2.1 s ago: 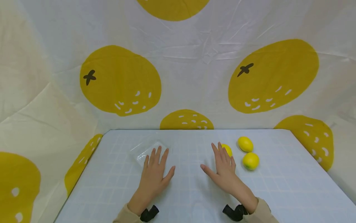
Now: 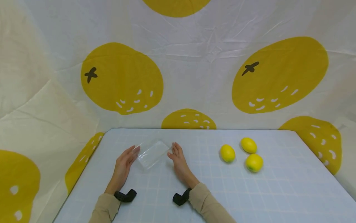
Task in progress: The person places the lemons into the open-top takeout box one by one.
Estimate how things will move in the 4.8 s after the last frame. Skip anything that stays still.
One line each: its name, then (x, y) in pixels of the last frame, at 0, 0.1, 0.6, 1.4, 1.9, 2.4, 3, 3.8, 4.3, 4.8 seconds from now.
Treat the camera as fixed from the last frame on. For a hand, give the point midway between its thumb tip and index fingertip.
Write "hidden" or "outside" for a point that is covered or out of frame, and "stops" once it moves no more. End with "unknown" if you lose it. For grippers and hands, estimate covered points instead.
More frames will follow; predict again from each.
clear plastic takeout box: (152, 152) (153, 152) (158, 154) (174, 158) (184, 161) (193, 167) (198, 167) stops
left hand: (131, 150) (131, 150) (137, 152) (156, 159) (167, 166) (178, 174) (182, 176) (179, 173) (182, 169) (192, 174)
right hand: (171, 149) (171, 149) (175, 148) (190, 150) (198, 152) (206, 155) (208, 158) (211, 154) (223, 162) (233, 148)

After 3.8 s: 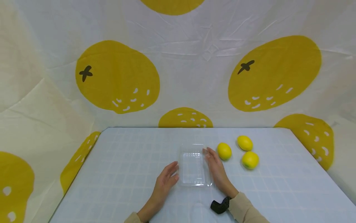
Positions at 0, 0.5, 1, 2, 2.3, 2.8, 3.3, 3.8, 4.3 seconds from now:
yellow lemon: (224, 151) (224, 151) (224, 151) (220, 150) (220, 151) (220, 153) (221, 148) (214, 143) (197, 145)
left hand: (176, 171) (179, 168) (188, 172) stops
right hand: (208, 152) (220, 160) (229, 146) (220, 149) (218, 150) (218, 152) (219, 147) (212, 141) (194, 144)

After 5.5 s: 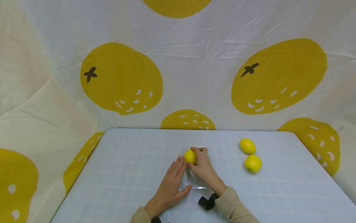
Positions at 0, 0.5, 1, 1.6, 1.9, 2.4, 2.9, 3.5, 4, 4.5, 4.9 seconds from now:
yellow lemon: (253, 164) (253, 164) (253, 164) (253, 164) (253, 164) (253, 164) (253, 164) (252, 164) (252, 165) (244, 162) (234, 152)
right hand: (189, 157) (188, 158) (188, 159) (197, 153) (218, 146) (259, 148) (261, 158) (253, 163) (252, 164) (244, 161) (234, 151)

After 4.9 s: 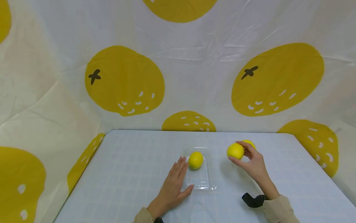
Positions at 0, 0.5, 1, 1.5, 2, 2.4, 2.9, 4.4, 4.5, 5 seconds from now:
yellow lemon: (235, 152) (215, 153) (208, 160) (204, 165) (203, 168) stops
right hand: (234, 151) (214, 154) (204, 162) (200, 167) (200, 169) (200, 169) (200, 168) (244, 141) (245, 142) (246, 145)

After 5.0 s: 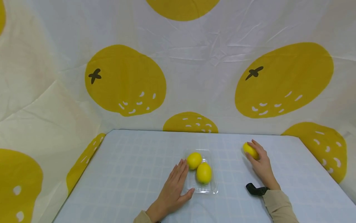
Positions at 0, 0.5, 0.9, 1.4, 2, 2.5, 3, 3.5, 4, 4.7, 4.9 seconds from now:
yellow lemon: (250, 150) (250, 152) (250, 152) (249, 152) (249, 152) (248, 151) (242, 150) (234, 148) (225, 149) (208, 158) (203, 165)
right hand: (249, 148) (250, 150) (250, 150) (248, 152) (249, 152) (248, 152) (241, 150) (233, 148) (223, 149) (206, 161) (200, 167)

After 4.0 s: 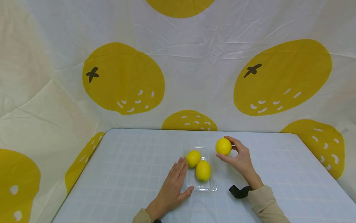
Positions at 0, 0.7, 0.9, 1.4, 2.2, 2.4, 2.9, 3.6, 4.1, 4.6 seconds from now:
yellow lemon: (224, 147) (207, 156) (202, 163) (195, 171) (194, 171) (192, 173) (192, 174) (192, 177) stops
right hand: (222, 147) (204, 159) (199, 165) (192, 174) (190, 174) stops

